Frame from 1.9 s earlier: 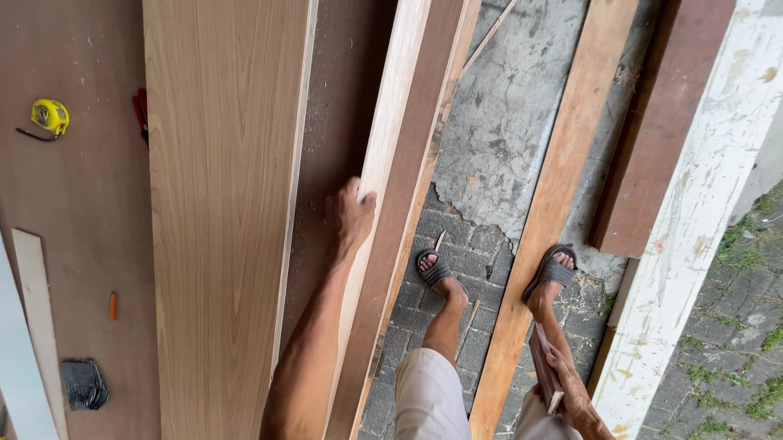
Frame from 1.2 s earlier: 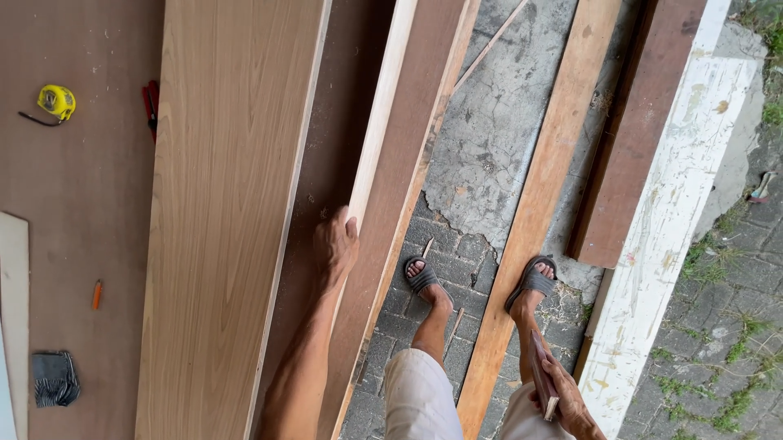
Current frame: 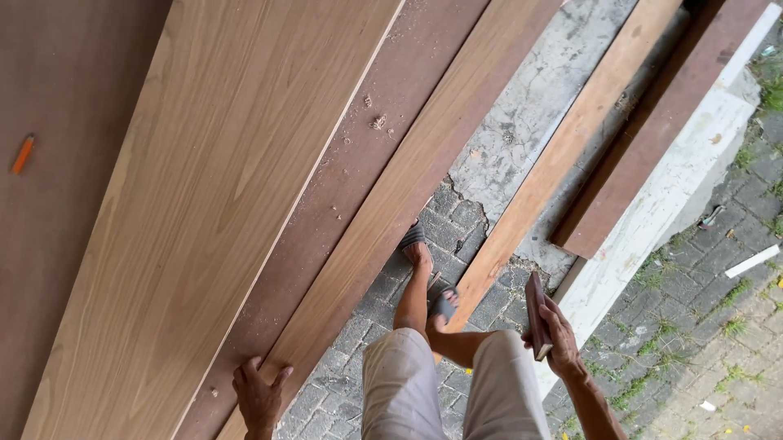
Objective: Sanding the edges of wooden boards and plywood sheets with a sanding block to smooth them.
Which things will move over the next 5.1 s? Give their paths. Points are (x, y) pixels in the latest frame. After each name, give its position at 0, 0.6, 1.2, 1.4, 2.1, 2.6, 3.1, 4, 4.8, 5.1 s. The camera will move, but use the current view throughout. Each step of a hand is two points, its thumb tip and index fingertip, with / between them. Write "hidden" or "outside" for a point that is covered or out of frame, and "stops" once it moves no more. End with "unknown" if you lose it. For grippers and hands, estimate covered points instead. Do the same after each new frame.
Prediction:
maroon sanding block: (537, 315) (493, 429) outside outside outside outside outside (463, 313) outside (117, 230)
long narrow pale wooden strip: (394, 196) (361, 235) (368, 297) (372, 327) (398, 353) (386, 345) (368, 280) (360, 238) stops
left hand: (290, 366)/(258, 360) (277, 375)/(273, 373) (361, 389)/(389, 372) outside/(359, 437) outside outside outside outside outside outside
right hand: (544, 310)/(535, 293) (497, 417)/(492, 410) outside outside outside outside outside (446, 309)/(456, 316) outside (107, 250)/(119, 250)

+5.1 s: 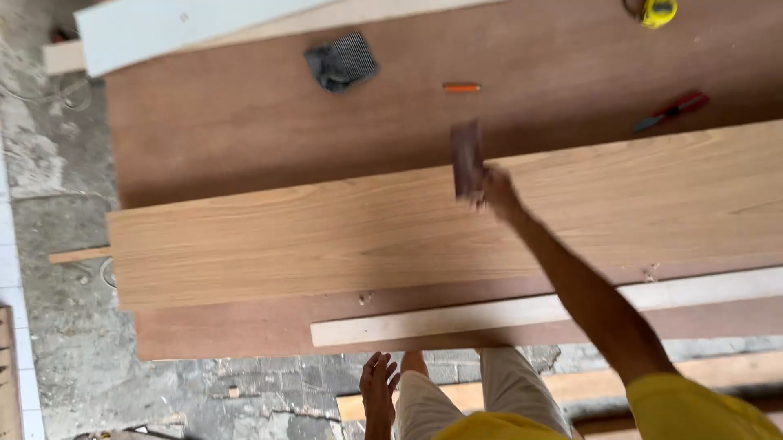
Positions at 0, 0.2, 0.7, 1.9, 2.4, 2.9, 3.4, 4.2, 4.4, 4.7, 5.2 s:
maroon sanding block: (466, 160) (491, 108) stops
wide wood-grain veneered panel: (459, 226) (459, 226) (459, 226) (530, 223) (544, 231) (536, 232) (516, 227) (424, 225) (428, 220) (432, 224) (426, 231)
orange pencil: (461, 87) (461, 87) (461, 87) (513, 288) (503, 285) (502, 287) (508, 287) (463, 159) (460, 152) (473, 148) (465, 149)
left hand: (383, 358)/(381, 352) (418, 338)/(410, 330) (439, 203)/(427, 167) (450, 175)/(438, 169) (471, 173)/(441, 174) (456, 154)/(432, 162) (446, 154)/(432, 153) (411, 282)/(430, 278) (422, 263)/(433, 262) (442, 264)/(438, 260) (453, 283)/(439, 304)
right hand: (476, 173)/(472, 177) (500, 153)/(508, 151) (513, 123)/(517, 120) (494, 275)/(491, 282) (488, 271)/(497, 288) (487, 273)/(494, 291) (488, 276)/(494, 278) (454, 155)/(476, 161) (450, 156)/(476, 161) (467, 153)/(476, 155) (453, 160)/(479, 152)

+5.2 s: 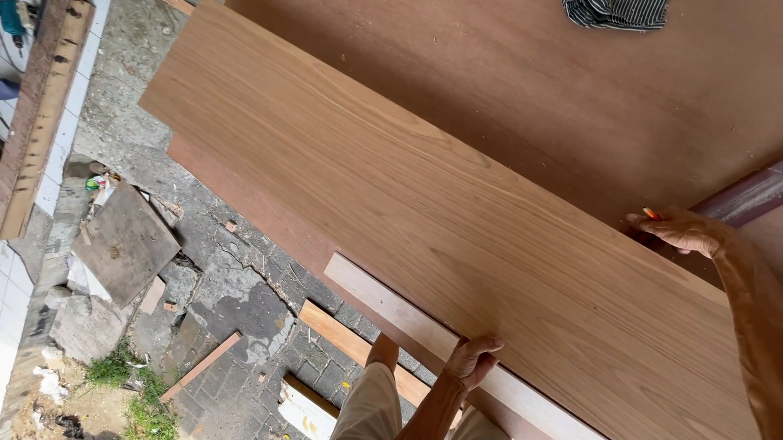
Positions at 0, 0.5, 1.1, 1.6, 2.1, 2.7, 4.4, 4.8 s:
wide wood-grain veneered panel: (514, 257) (489, 270) (561, 349) (650, 437) (552, 382) (531, 411) (575, 378) (583, 398)
orange pencil: (652, 215) (632, 243) (617, 323) (604, 400) outside outside outside (706, 357)
left hand: (504, 345)/(471, 350) (481, 348)/(471, 333) (431, 293)/(459, 298) (486, 305)/(496, 306) (488, 344)/(499, 342) (505, 413)/(495, 377) (587, 391)/(562, 347) (585, 375)/(536, 341)
right hand: (625, 216)/(665, 232) (626, 223)/(649, 231) (603, 316)/(608, 324) (593, 397)/(609, 398) outside outside outside (706, 370)/(698, 351)

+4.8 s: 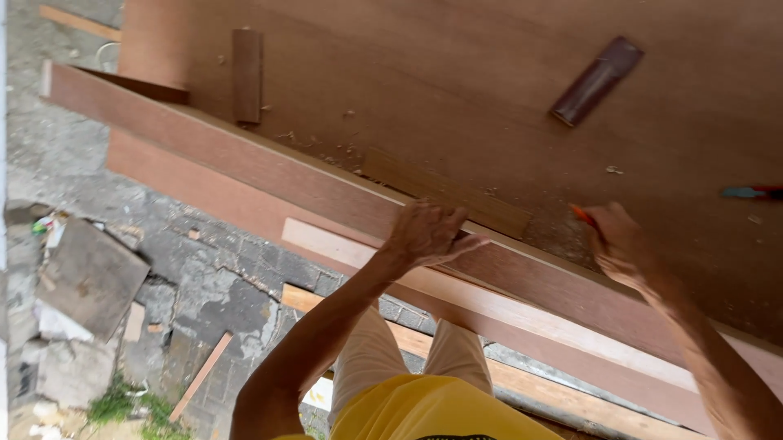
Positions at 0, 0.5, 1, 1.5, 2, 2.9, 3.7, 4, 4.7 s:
maroon sanding block: (596, 82) (596, 82) (558, 126) (482, 215) (233, 373) (185, 195) (153, 157) (152, 154) (60, 105)
wide wood-grain veneered panel: (489, 259) (465, 249) (432, 234) (473, 260) (334, 307) (245, 250) (280, 184) (288, 173) (273, 145)
orange pencil: (581, 215) (509, 202) (509, 202) (509, 202) hidden hidden hidden hidden hidden
left hand: (485, 241)/(451, 230) (477, 213)/(457, 218) (481, 217)/(466, 217) (473, 214)/(462, 204) (298, 274)/(298, 252) (252, 281)/(250, 248) (342, 219)/(294, 201) (355, 213)/(304, 197) (358, 208)/(314, 191)
right hand: (586, 226)/(581, 215) (538, 175)/(526, 149) unknown

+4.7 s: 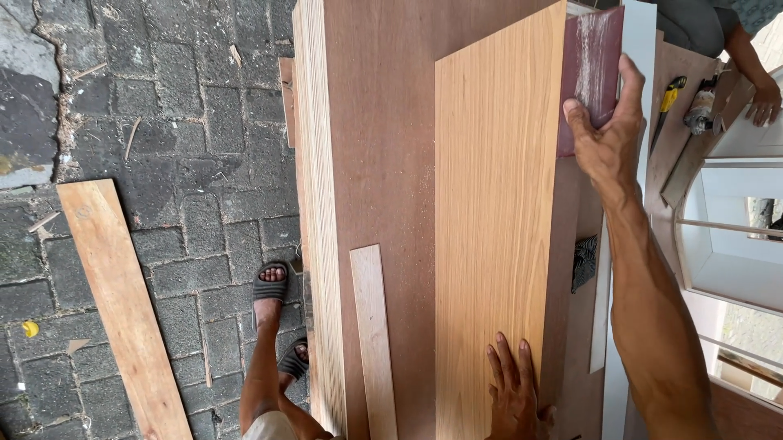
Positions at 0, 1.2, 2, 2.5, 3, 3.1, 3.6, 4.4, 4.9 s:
maroon sanding block: (590, 79) (581, 202) outside (563, 380) outside outside (578, 245) outside outside
wide wood-grain veneered panel: (502, 251) (496, 312) outside (495, 408) (493, 419) (492, 416) (498, 345) outside outside
left hand: (558, 408)/(524, 342) (550, 418)/(517, 353) (527, 434)/(515, 386) (527, 438)/(518, 392) (526, 439)/(515, 390) outside/(512, 394) outside/(510, 393) outside outside
right hand: (569, 99)/(625, 57) (561, 216)/(612, 187) outside (541, 406)/(587, 380) outside outside (557, 253)/(599, 226) outside outside

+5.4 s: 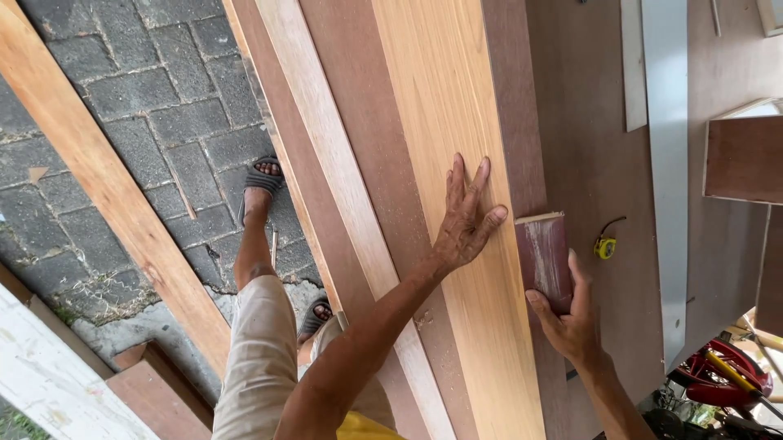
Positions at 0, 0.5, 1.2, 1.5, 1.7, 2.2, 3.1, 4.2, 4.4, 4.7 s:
maroon sanding block: (544, 263) (521, 10) (552, 351) (554, 345) (548, 281) (555, 304) (554, 318) outside outside outside
wide wood-grain veneered panel: (475, 208) (466, 178) (492, 293) (486, 267) (487, 260) (501, 321) (513, 371) outside outside outside
left hand: (509, 207)/(490, 157) (505, 209)/(486, 161) (521, 304)/(503, 254) (522, 302)/(506, 252) (524, 299)/(506, 252) (530, 355)/(516, 313) (541, 423)/(527, 380) outside outside outside
right hand: (523, 287)/(566, 244) (500, 33)/outside (539, 378)/(576, 343) (542, 372)/(579, 337) (529, 312)/(571, 274) (539, 329)/(580, 293) (537, 335)/(579, 305) outside outside outside

